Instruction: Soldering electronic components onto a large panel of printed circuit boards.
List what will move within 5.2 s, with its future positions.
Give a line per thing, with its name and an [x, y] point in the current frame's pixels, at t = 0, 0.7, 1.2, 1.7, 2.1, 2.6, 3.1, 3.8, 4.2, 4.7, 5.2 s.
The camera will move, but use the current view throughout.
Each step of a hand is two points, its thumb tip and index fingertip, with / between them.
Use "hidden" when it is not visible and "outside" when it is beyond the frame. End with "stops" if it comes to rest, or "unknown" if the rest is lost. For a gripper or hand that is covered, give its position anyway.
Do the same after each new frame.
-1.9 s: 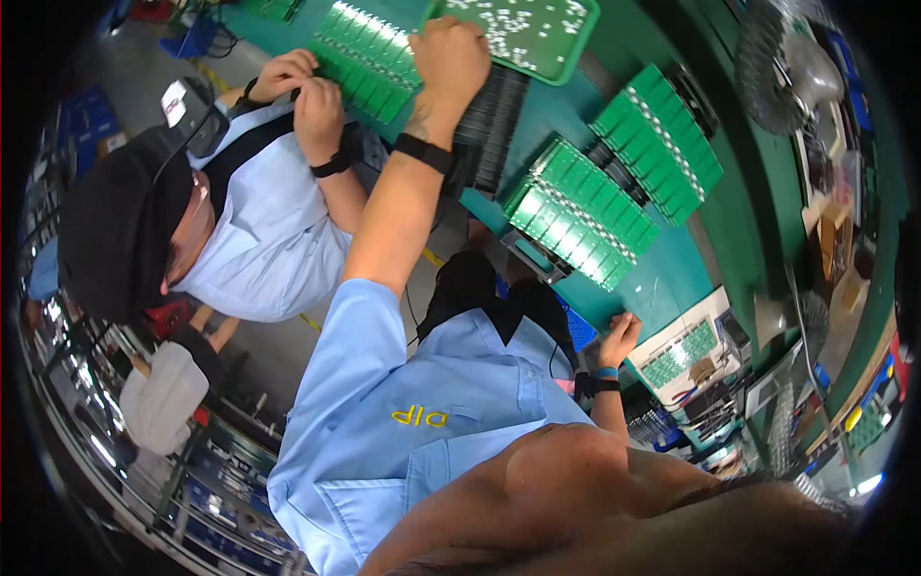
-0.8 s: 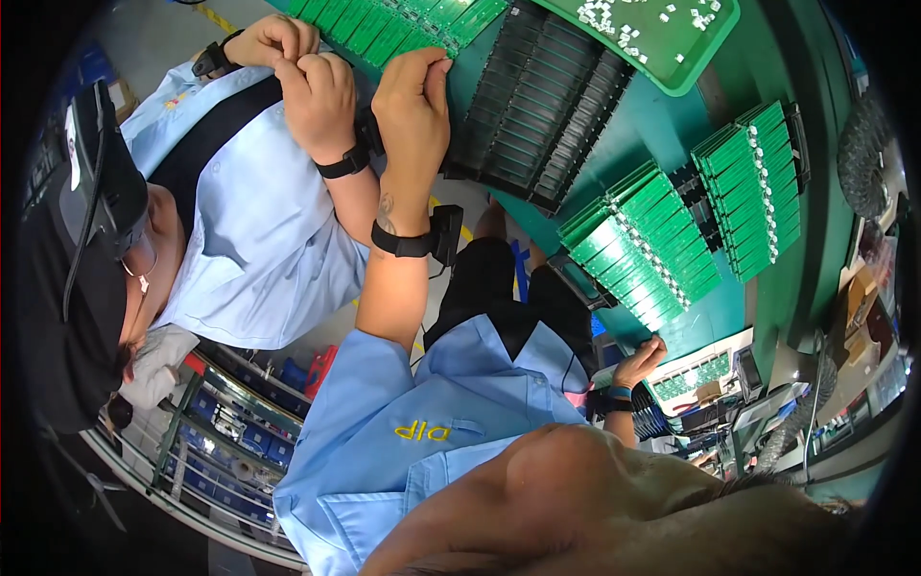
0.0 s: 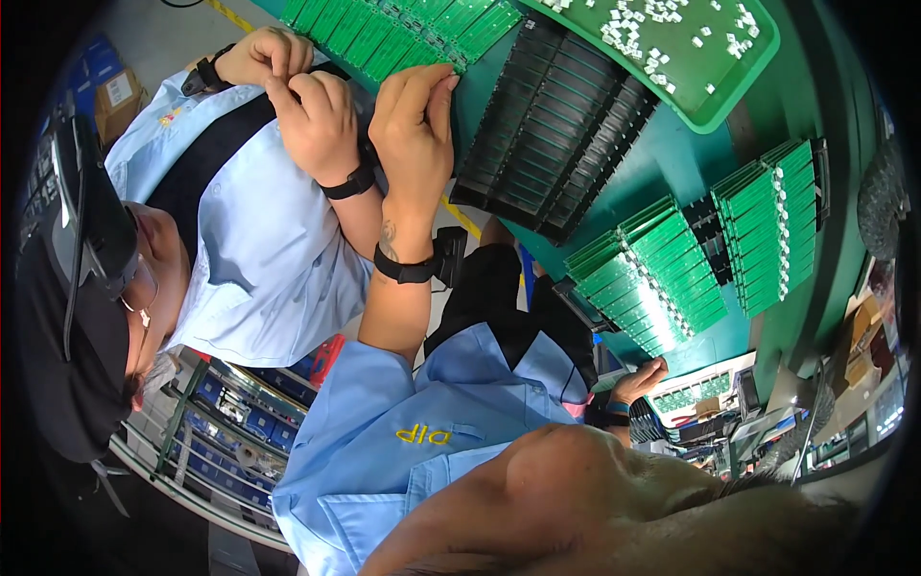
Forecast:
small white connector: [456, 71] [456, 54] [456, 58] [456, 55] [455, 50] hidden hidden hidden hidden hidden hidden
left hand: [449, 81]/[447, 70] [449, 61]/[445, 51] [449, 59]/[441, 52] [451, 61]/[444, 54] [451, 63]/[444, 48] [452, 48]/[454, 40] [441, 51]/[447, 44] [441, 51]/[449, 43] [442, 54]/[449, 47] [441, 53]/[448, 45] [435, 53]/[445, 44]

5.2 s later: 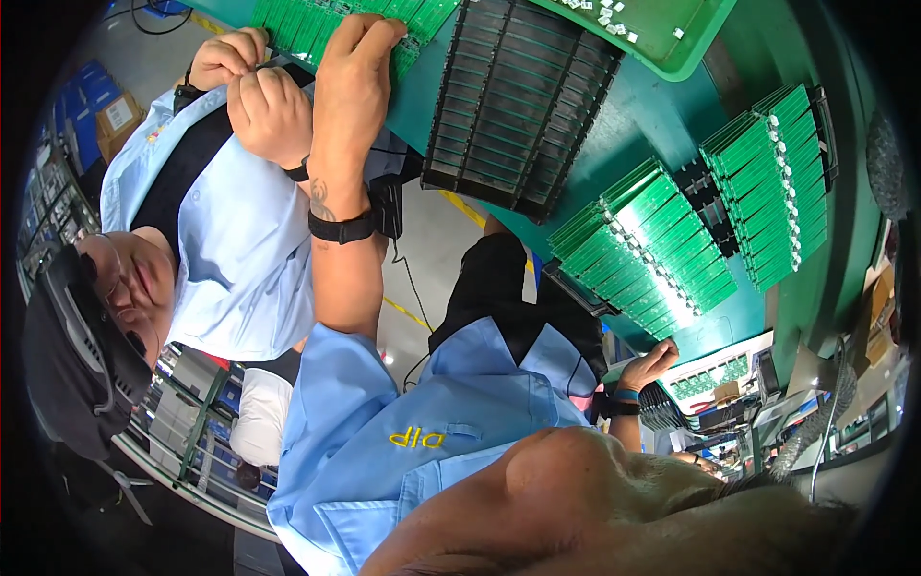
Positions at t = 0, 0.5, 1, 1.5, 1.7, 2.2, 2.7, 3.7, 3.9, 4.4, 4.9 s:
left hand: [393, 40]/[401, 30] [392, 37]/[402, 27] [396, 41]/[404, 28] [391, 40]/[404, 28] [389, 39]/[401, 25] [385, 50]/[389, 39] [400, 78]/[407, 39] [415, 80]/[408, 51] [414, 78]/[411, 47] [429, 82]/[427, 54] [427, 69]/[419, 45]

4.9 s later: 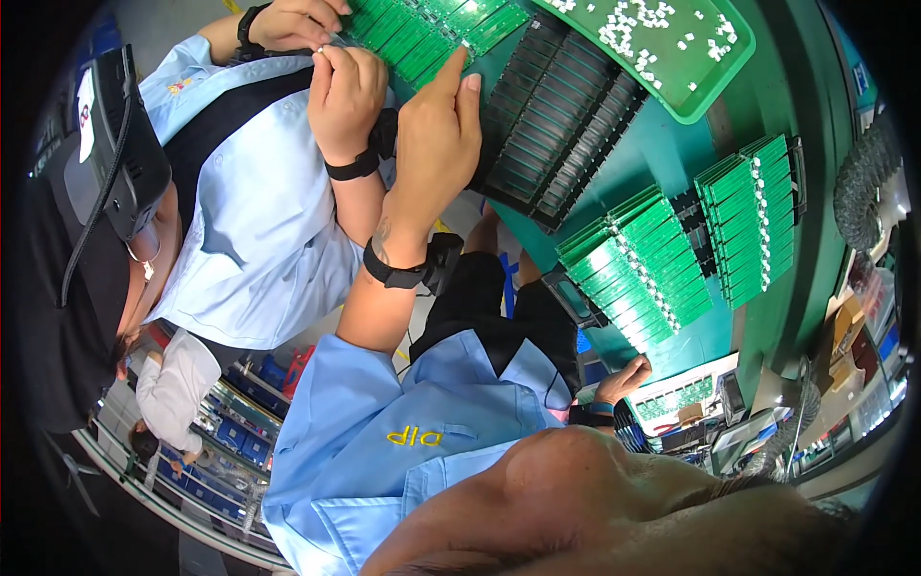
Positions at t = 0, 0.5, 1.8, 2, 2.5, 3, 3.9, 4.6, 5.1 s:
left hand: [475, 81]/[467, 58] [514, 90]/[497, 66] [494, 90]/[461, 61] [487, 93]/[453, 65] [492, 90]/[455, 69] [567, 157]/[537, 113] [602, 297]/[616, 246] [555, 348]/[567, 304] [559, 394]/[561, 386]
right hand: [640, 359]/[634, 358] [639, 358]/[634, 358] [639, 356]/[634, 356] [639, 357]/[633, 356] [638, 357]/[633, 356] [638, 354]/[635, 351] [626, 345]/[630, 342] [633, 327]/[631, 324] [606, 315]/[613, 304]

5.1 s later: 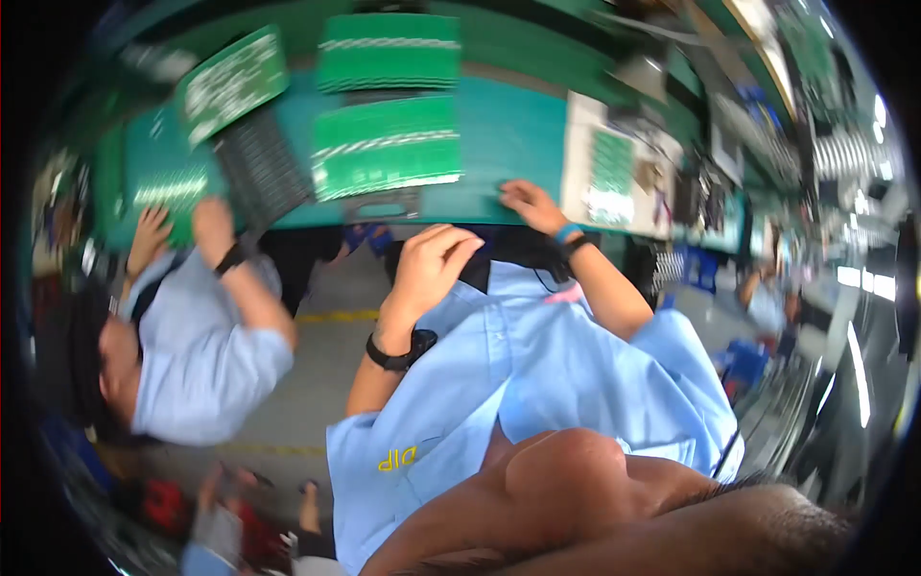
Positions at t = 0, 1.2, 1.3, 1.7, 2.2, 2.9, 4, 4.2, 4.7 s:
black rack loaded with green circuit boards: [386, 147] [386, 147] [386, 147] [386, 147] [360, 135] [372, 141] [427, 138] [436, 135] [457, 123]
left hand: [480, 245]/[476, 241] [541, 191]/[535, 180] [548, 190]/[543, 179] [451, 204]/[427, 202] [381, 177]/[338, 179] [379, 177]/[350, 178] [405, 178]/[375, 170] [407, 177]/[377, 167] [409, 163]/[381, 148]
right hand: [503, 199]/[501, 191] [545, 420]/[540, 406] [505, 245]/[501, 232] [509, 240]/[504, 224] [543, 268]/[531, 249] [542, 275]/[530, 256] stops

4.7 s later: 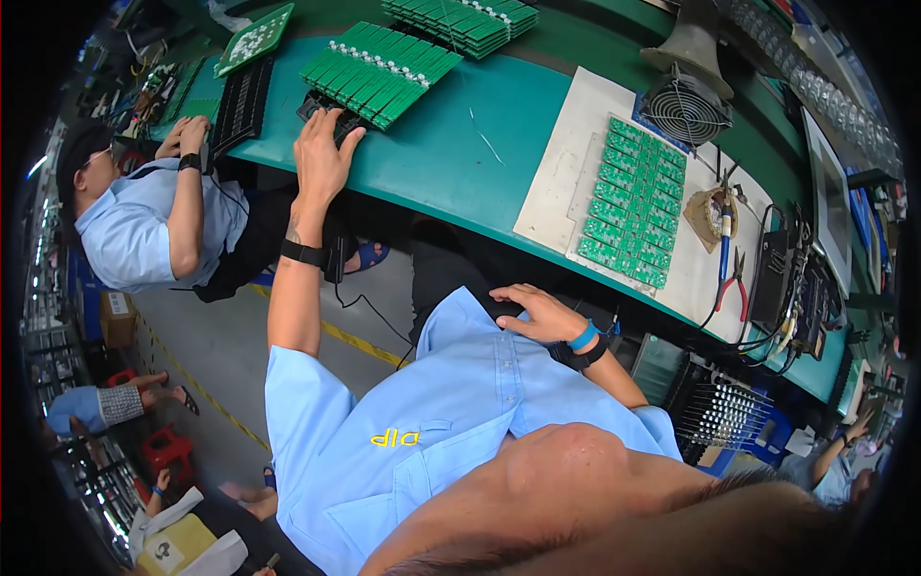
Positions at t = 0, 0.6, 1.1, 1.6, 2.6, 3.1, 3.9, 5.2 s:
black rack loaded with green circuit boards: [378, 72] [422, 39] [434, 21] [441, 10] [461, 4] [461, 3] outside outside
green tray of white connectors: [255, 39] [255, 39] [255, 39] [255, 39] [255, 39] [255, 39] [255, 39] [291, 30]
empty black slotted rack: [242, 104] [242, 104] [242, 104] [242, 104] [242, 104] [242, 104] [243, 105] [315, 74]
left hand: [359, 129]/[336, 110] [379, 86]/[366, 64] [384, 60]/[378, 35] [388, 43]/[387, 23] [403, 23]/[411, 5] [406, 26]/[414, 2] [277, 89]/[262, 85] [328, 55]/[308, 54]
right hand: [500, 322]/[493, 294] [505, 321]/[500, 293] [506, 318]/[502, 290] [505, 313]/[503, 286] [501, 307]/[504, 278] [511, 309]/[514, 280] [510, 330]/[500, 295] [469, 246]/[461, 221]

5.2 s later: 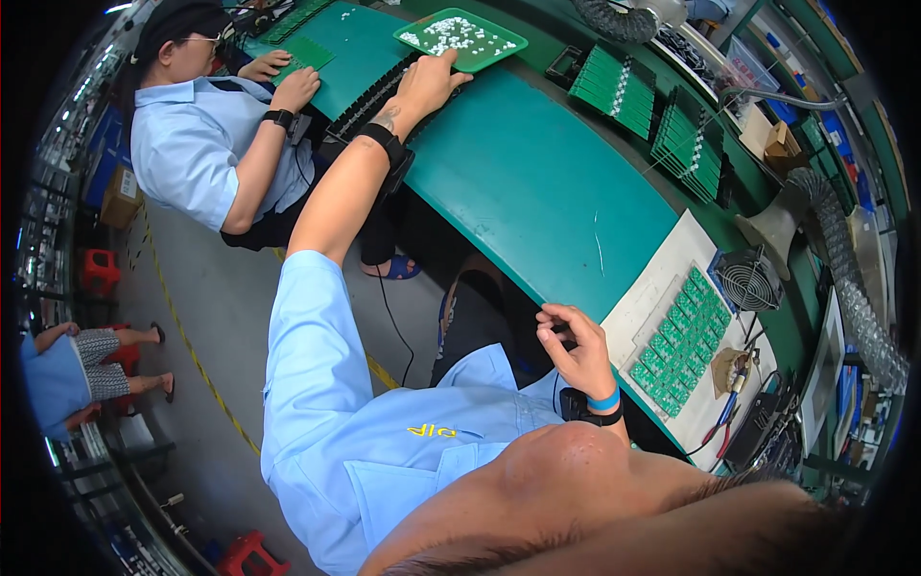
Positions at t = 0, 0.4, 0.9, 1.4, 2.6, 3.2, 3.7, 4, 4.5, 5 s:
green tray of white connectors: [460, 39] [419, 13] [413, 20] [437, 14] stops
empty black slotted rack: [378, 101] [378, 101] [378, 101] [437, 63] [396, 12] [447, 73] [444, 89] [450, 97] stops
left hand: [470, 78]/[450, 64] [427, 37]/[406, 27] [417, 56]/[402, 46] [435, 112]/[403, 99] outside [427, 130]/[402, 112] [467, 109]/[454, 73] [527, 183]/[526, 149] [593, 288]/[595, 271] [561, 240]/[559, 216]
right hand: [541, 333]/[543, 309] [539, 335]/[543, 312] [538, 337]/[542, 314] [530, 338]/[531, 314] [529, 345]/[536, 324] [526, 342]/[529, 322] [520, 345]/[525, 327] [548, 371]/[555, 357] [626, 420]/[636, 409] [653, 413]/[661, 404]

